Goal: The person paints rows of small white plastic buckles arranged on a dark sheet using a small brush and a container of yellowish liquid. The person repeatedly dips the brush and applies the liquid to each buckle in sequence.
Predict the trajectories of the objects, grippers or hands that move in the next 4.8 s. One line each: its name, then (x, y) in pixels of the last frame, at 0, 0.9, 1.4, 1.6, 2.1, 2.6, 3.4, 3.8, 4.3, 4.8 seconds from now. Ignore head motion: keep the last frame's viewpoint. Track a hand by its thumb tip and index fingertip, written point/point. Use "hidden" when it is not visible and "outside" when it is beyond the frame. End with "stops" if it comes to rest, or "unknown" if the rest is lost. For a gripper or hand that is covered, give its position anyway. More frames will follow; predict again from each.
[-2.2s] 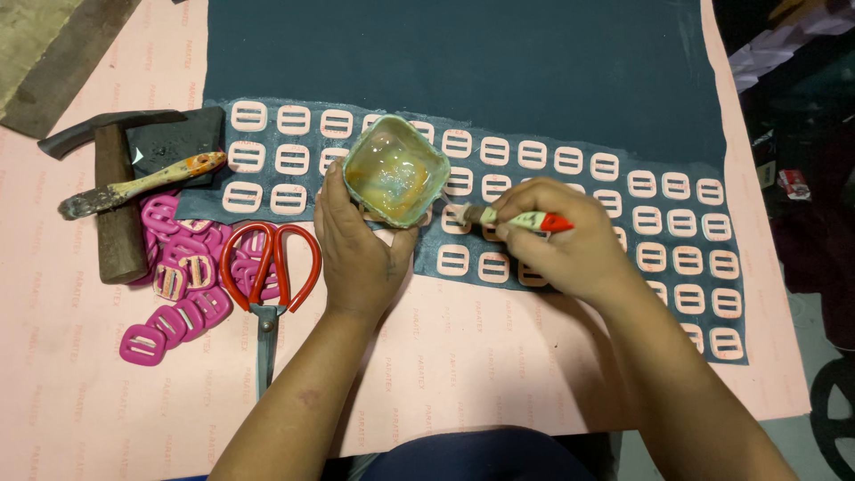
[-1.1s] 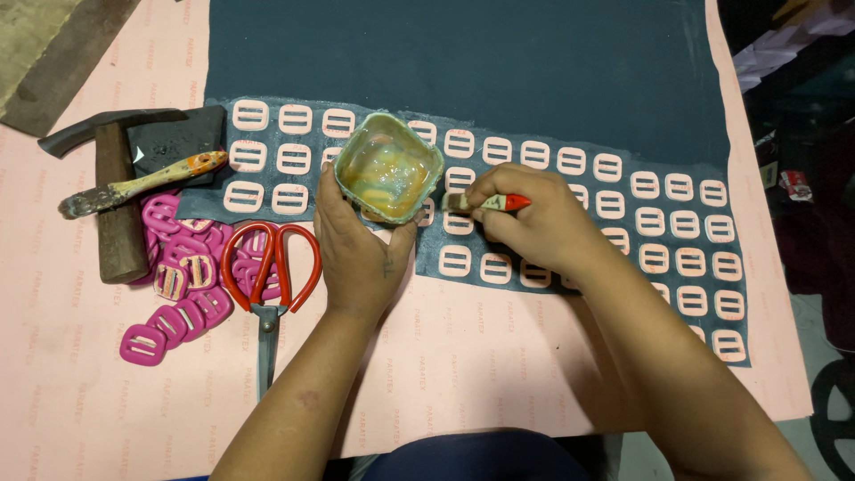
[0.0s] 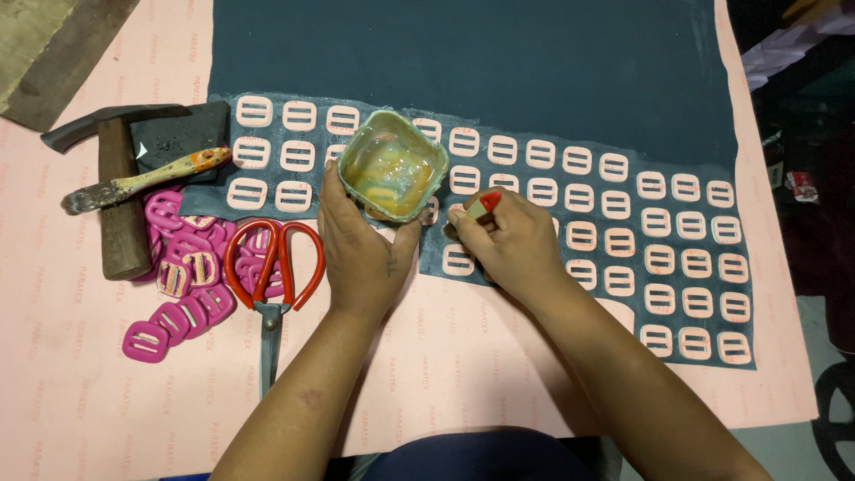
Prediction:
small green square container: (393, 166) (388, 167) (387, 167) (387, 167) (385, 167) (416, 176) (388, 165) stops
small red-tipped paintbrush: (477, 208) (501, 200) (498, 192) (519, 203) (505, 197) (445, 199) (493, 201) (492, 147) (494, 163) (489, 166)
left hand: (419, 215)/(331, 163) (417, 218)/(327, 164) (420, 215)/(326, 163) (417, 214)/(326, 163) (419, 211)/(326, 163) (428, 220)/(370, 166) (417, 215)/(329, 162) stops
right hand: (456, 217)/(470, 219) (484, 200)/(494, 200) (494, 182)/(487, 190) (506, 195)/(507, 199) (508, 183)/(498, 191) (432, 209)/(434, 193) (482, 200)/(482, 192) (474, 149)/(480, 157) (478, 167)/(486, 165) (470, 167)/(479, 166)

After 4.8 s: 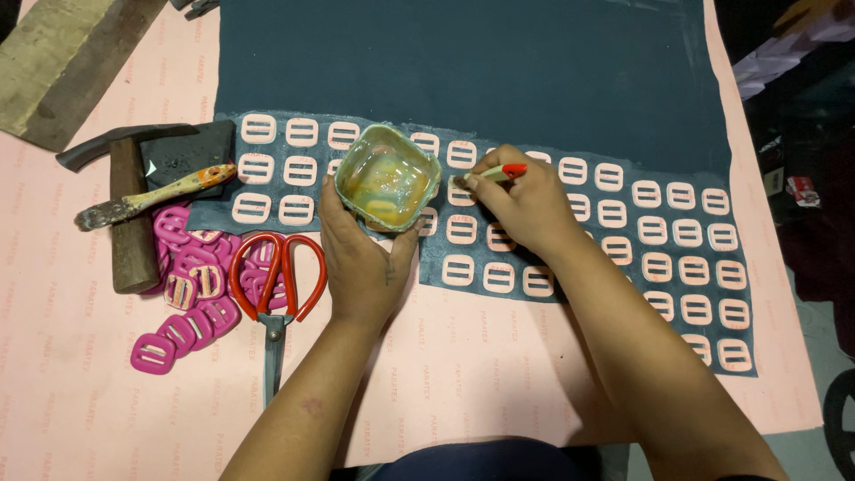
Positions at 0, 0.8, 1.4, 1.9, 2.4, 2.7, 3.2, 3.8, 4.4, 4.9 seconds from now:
small green square container: (387, 178) (384, 178) (387, 179) (386, 179) (383, 179) (384, 178) (404, 184) (385, 176) stops
small red-tipped paintbrush: (489, 175) (498, 164) (491, 165) (497, 161) (492, 149) (474, 159) (443, 181) (503, 175) (471, 180) (497, 208)
left hand: (417, 226)/(329, 177) (414, 226)/(325, 177) (420, 227)/(328, 180) (417, 227)/(326, 179) (417, 226)/(324, 179) (417, 224)/(325, 177) (426, 226)/(356, 172) (416, 223)/(327, 175) stops
right hand: (470, 176)/(479, 175) (481, 169)/(489, 174) (479, 164)/(484, 165) (478, 164)/(484, 166) (475, 154)/(482, 157) (449, 161)/(463, 168) (429, 188)/(434, 168) (489, 182)/(493, 171) (460, 189)/(457, 182) (496, 216)/(484, 216)

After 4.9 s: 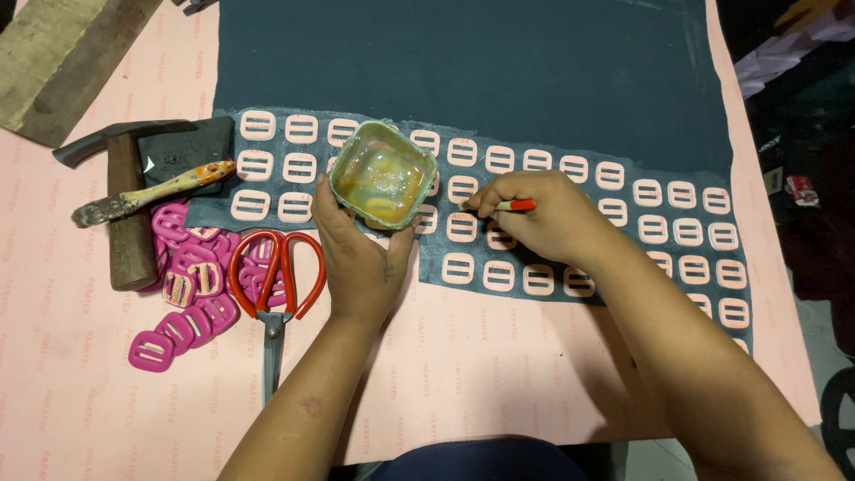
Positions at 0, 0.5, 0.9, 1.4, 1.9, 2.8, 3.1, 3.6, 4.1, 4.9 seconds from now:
small green square container: (383, 175) (382, 177) (400, 179) (411, 187) (401, 179) (387, 180) (383, 178) (385, 176) stops
small red-tipped paintbrush: (497, 206) (508, 197) (510, 182) (443, 194) (533, 190) (502, 168) (476, 175) (502, 206) (505, 199) (501, 196)
left hand: (416, 222)/(323, 174) (414, 225)/(323, 177) (423, 223)/(341, 168) (422, 224)/(369, 173) (417, 229)/(341, 170) (412, 225)/(326, 175) stops
right hand: (496, 214)/(483, 215) (492, 203)/(496, 195) (494, 186)/(494, 180) (432, 202)/(431, 186) (527, 192)/(529, 179) (499, 172)/(491, 166) (470, 183)/(460, 176) (503, 210)/(490, 204) (496, 204)/(490, 194) (490, 201)/(488, 191)

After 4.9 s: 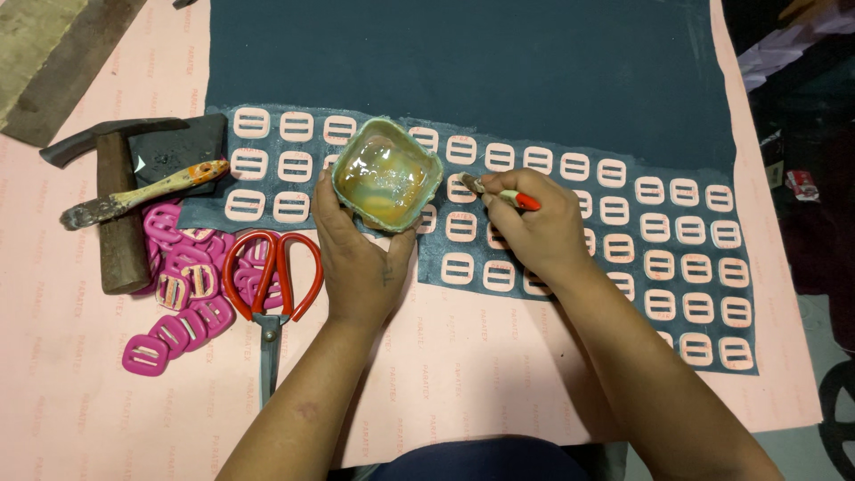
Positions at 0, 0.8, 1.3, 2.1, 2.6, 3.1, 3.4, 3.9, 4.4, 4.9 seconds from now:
small green square container: (387, 175) (385, 175) (380, 173) (382, 175) (381, 173) (384, 174) (387, 173) (408, 181) (399, 178) (391, 178)
small red-tipped paintbrush: (500, 192) (555, 177) (527, 188) (525, 175) (553, 183) (490, 177) (492, 177) (481, 183) (542, 172) (525, 187)
left hand: (415, 219)/(325, 170) (414, 219)/(321, 171) (408, 221)/(318, 170) (410, 219)/(322, 169) (409, 220)/(319, 168) (410, 221)/(325, 168) (412, 221)/(327, 168) (422, 225)/(351, 170) (421, 223)/(338, 166) (415, 224)/(330, 169)
right hand: (489, 198)/(487, 187) (548, 160)/(545, 166) (520, 179)/(518, 181) (520, 162)/(519, 160) (543, 171)/(543, 174) (478, 174)/(480, 172) (477, 174)/(484, 172) (483, 187)/(479, 177) (541, 164)/(539, 154) (511, 190)/(513, 191)

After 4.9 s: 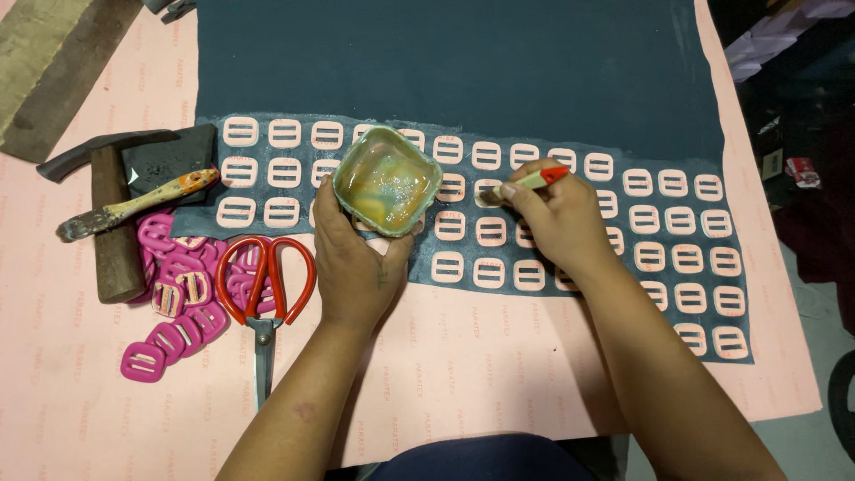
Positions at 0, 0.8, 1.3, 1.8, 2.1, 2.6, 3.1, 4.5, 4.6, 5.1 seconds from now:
small red-tipped paintbrush: (522, 184) (536, 149) (525, 194) (523, 148) (536, 178) (551, 178) (521, 198) (512, 167) (503, 172) (545, 215)
right hand: (508, 188)/(511, 189) (523, 145)/(536, 152) (504, 198)/(516, 196) (507, 157)/(509, 153) (524, 191)/(516, 186) (540, 190)/(523, 183) (512, 200)/(502, 194) (500, 178)/(491, 172) (493, 184)/(482, 178) (540, 224)/(526, 222)

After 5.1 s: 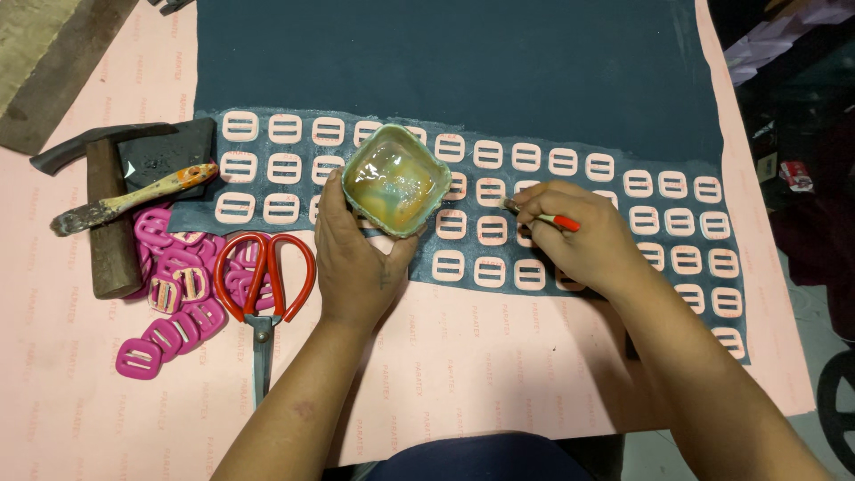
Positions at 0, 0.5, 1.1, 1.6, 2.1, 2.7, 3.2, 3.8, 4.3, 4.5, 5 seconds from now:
small red-tipped paintbrush: (542, 215) (544, 212) (550, 201) (511, 198) (543, 185) (531, 192) (563, 158) (535, 194) (532, 186) (534, 170) (547, 165)
right hand: (537, 224)/(523, 222) (528, 221)/(520, 221) (529, 206)/(532, 202) (498, 201)/(501, 192) (522, 185)/(523, 187) (509, 194)/(510, 193) (572, 147)/(545, 156) (524, 192)/(525, 188) (534, 177)/(525, 179) (542, 161)/(531, 165) (537, 161)/(538, 163)

